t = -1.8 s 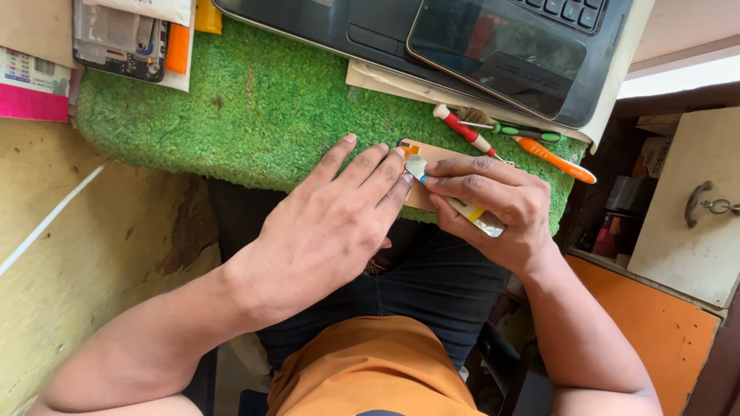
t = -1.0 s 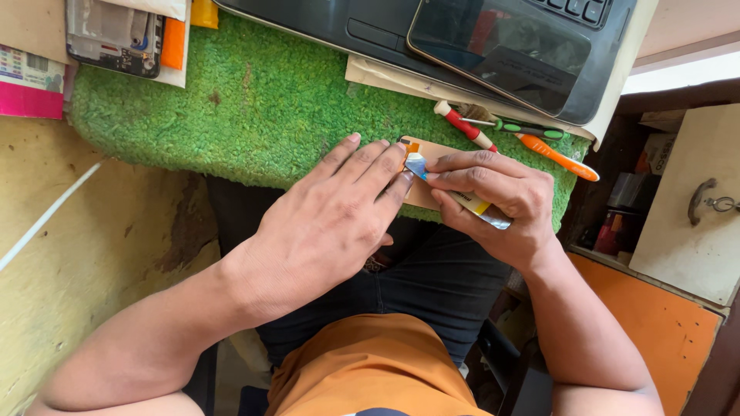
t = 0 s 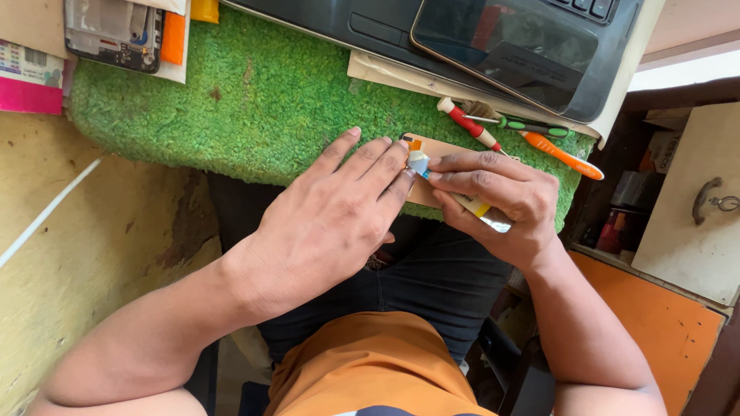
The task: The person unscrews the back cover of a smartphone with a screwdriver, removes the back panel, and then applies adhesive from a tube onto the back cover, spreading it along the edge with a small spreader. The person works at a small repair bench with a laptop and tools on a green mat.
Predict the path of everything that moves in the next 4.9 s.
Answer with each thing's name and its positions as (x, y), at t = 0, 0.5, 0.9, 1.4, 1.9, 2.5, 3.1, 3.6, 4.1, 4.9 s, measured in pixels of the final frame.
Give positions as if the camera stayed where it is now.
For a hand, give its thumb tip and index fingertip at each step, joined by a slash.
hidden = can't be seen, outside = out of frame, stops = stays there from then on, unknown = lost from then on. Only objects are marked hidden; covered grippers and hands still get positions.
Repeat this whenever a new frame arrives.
left hand: (385, 226)/(403, 165) (385, 226)/(404, 165) (385, 223)/(406, 165) (387, 220)/(406, 164) (385, 223)/(406, 165) (384, 219)/(406, 163) (383, 231)/(403, 163) (383, 228)/(404, 165) (392, 246)/(405, 164) (386, 241)/(405, 169)

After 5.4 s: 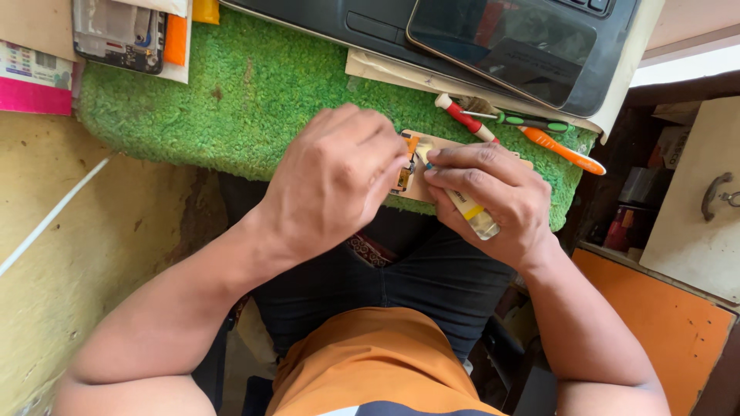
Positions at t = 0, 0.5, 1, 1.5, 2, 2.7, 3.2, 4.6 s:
metal blade in white and yellow wrapper: (457, 194) (446, 196) (445, 192) (442, 193) (441, 192) (448, 192) (448, 191) (444, 186)
left hand: (403, 168)/(396, 156) (400, 161)/(401, 138) (403, 163)/(403, 140) (400, 167)/(400, 155) (391, 174)/(402, 154) (393, 175)/(402, 153) (395, 176)/(403, 152) (394, 177)/(400, 157)
right hand: (432, 184)/(433, 174) (426, 187)/(422, 174) (426, 181)/(423, 170) (426, 179)/(423, 169) (425, 184)/(421, 168) (427, 177)/(429, 166) (427, 177)/(428, 164) (425, 178)/(423, 161)

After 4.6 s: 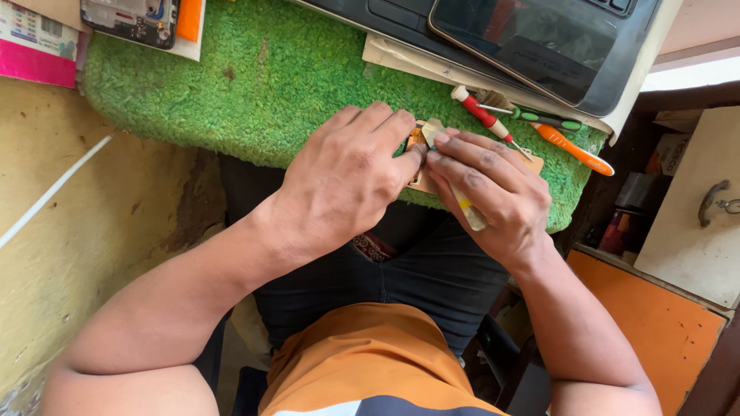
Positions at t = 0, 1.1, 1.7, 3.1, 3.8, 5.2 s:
left hand: (404, 169)/(410, 150) (415, 139)/(406, 140) (411, 138)/(402, 129) (406, 136)/(395, 134) (414, 87)/(407, 83) (327, 41)/(345, 20)
right hand: (434, 172)/(434, 154) (434, 175)/(431, 162) (439, 182)/(430, 161) (432, 182)/(427, 165) (433, 183)/(426, 164) (436, 187)/(427, 167)

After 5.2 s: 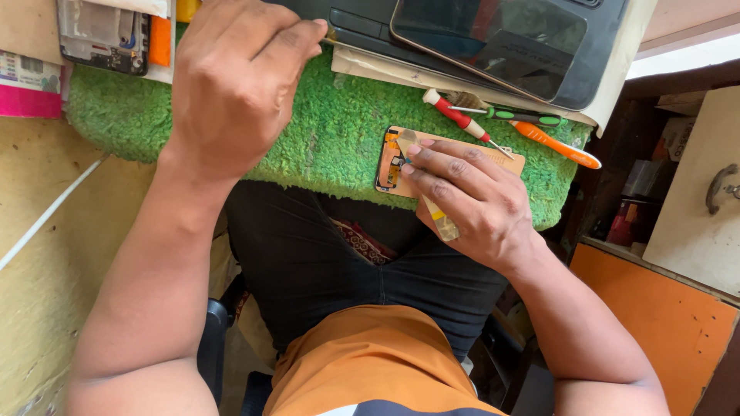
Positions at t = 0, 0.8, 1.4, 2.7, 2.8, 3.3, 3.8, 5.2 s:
copper-backed phone display panel: (449, 169) (449, 174) (446, 203) (408, 224) stops
metal blade in white and yellow wrapper: (427, 187) (438, 193) (521, 191) (474, 214) (472, 213) (469, 213) stops
left hand: (296, 53)/(310, 32) (382, 178)/(391, 154) (413, 238)/(418, 163) (392, 218)/(414, 177) (393, 219)/(415, 180) (393, 218)/(416, 181) (393, 214)/(414, 178) (394, 212)/(414, 175)
right hand: (421, 189)/(408, 169) (423, 191)/(416, 170) (489, 182)/(490, 171) (459, 203)/(449, 189) (457, 200)/(449, 185) (453, 201)/(447, 185) (454, 196)/(451, 180) (451, 198)/(444, 186)

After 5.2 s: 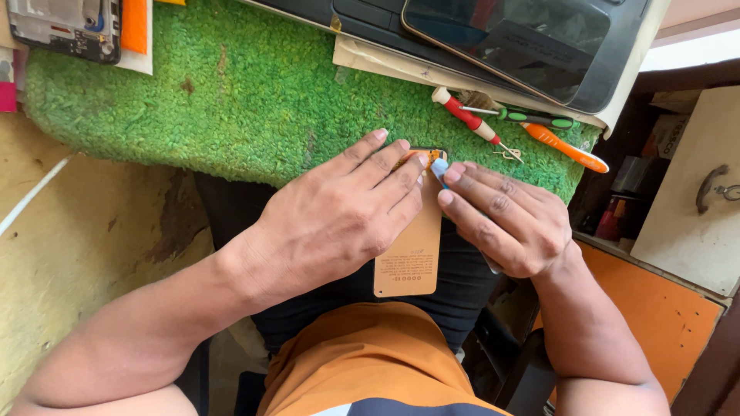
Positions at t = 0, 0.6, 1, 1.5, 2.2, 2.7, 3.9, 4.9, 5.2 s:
copper-backed phone display panel: (409, 223) (409, 222) (408, 222) (409, 222) (408, 222) (409, 223) (407, 227) (405, 243) (406, 245)
metal blade in white and yellow wrapper: (466, 215) (522, 218) (466, 178) (491, 168) (659, 141) (637, 146) (479, 220) (479, 225) (485, 223)
tiny gold film scrap: hidden hidden hidden hidden (615, 87) (597, 112) (585, 107) stops
left hand: (392, 212)/(413, 174) (390, 203)/(410, 172) (392, 204)/(409, 177) (392, 207)/(411, 176) (392, 206)/(409, 180) (394, 207)/(408, 182) (393, 223)/(423, 185) (388, 233)/(415, 187) (388, 235)/(415, 189)
right hand: (450, 197)/(445, 186) (510, 181)/(492, 164) (459, 173)/(442, 148) (471, 151)/(475, 141) (621, 97)/(626, 91) (594, 124)/(604, 114) (454, 188)/(449, 181) (455, 214)/(444, 199) (460, 208)/(450, 196)

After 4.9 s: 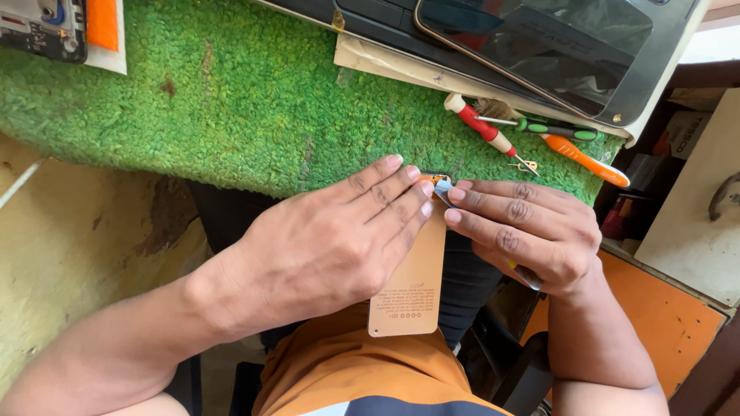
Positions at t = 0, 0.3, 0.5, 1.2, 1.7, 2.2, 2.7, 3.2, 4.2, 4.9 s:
copper-backed phone display panel: (409, 254) (410, 255) (409, 255) (407, 253) (407, 254) (406, 253) (393, 258) (387, 250) (375, 248) (375, 247)
metal blade in white and yellow wrapper: (489, 236) (496, 234) (491, 235) (491, 234) (491, 233) (486, 235) (508, 235) (509, 216) (490, 240) (495, 237)
left hand: (391, 243)/(421, 193) (391, 245)/(421, 196) (390, 244)/(420, 194) (390, 243)/(420, 193) (390, 243)/(419, 192) (388, 241)/(419, 193) (400, 229)/(417, 202) (402, 215)/(431, 195) (394, 213)/(424, 192) (395, 215)/(421, 193)
right hand: (463, 221)/(453, 207) (469, 216)/(459, 204) (460, 213)/(457, 205) (456, 214)/(455, 206) (455, 212)/(457, 203) (455, 215)/(451, 206) (485, 207)/(476, 195) (468, 206)/(489, 175) (462, 218)/(461, 212) (465, 220)/(463, 206)

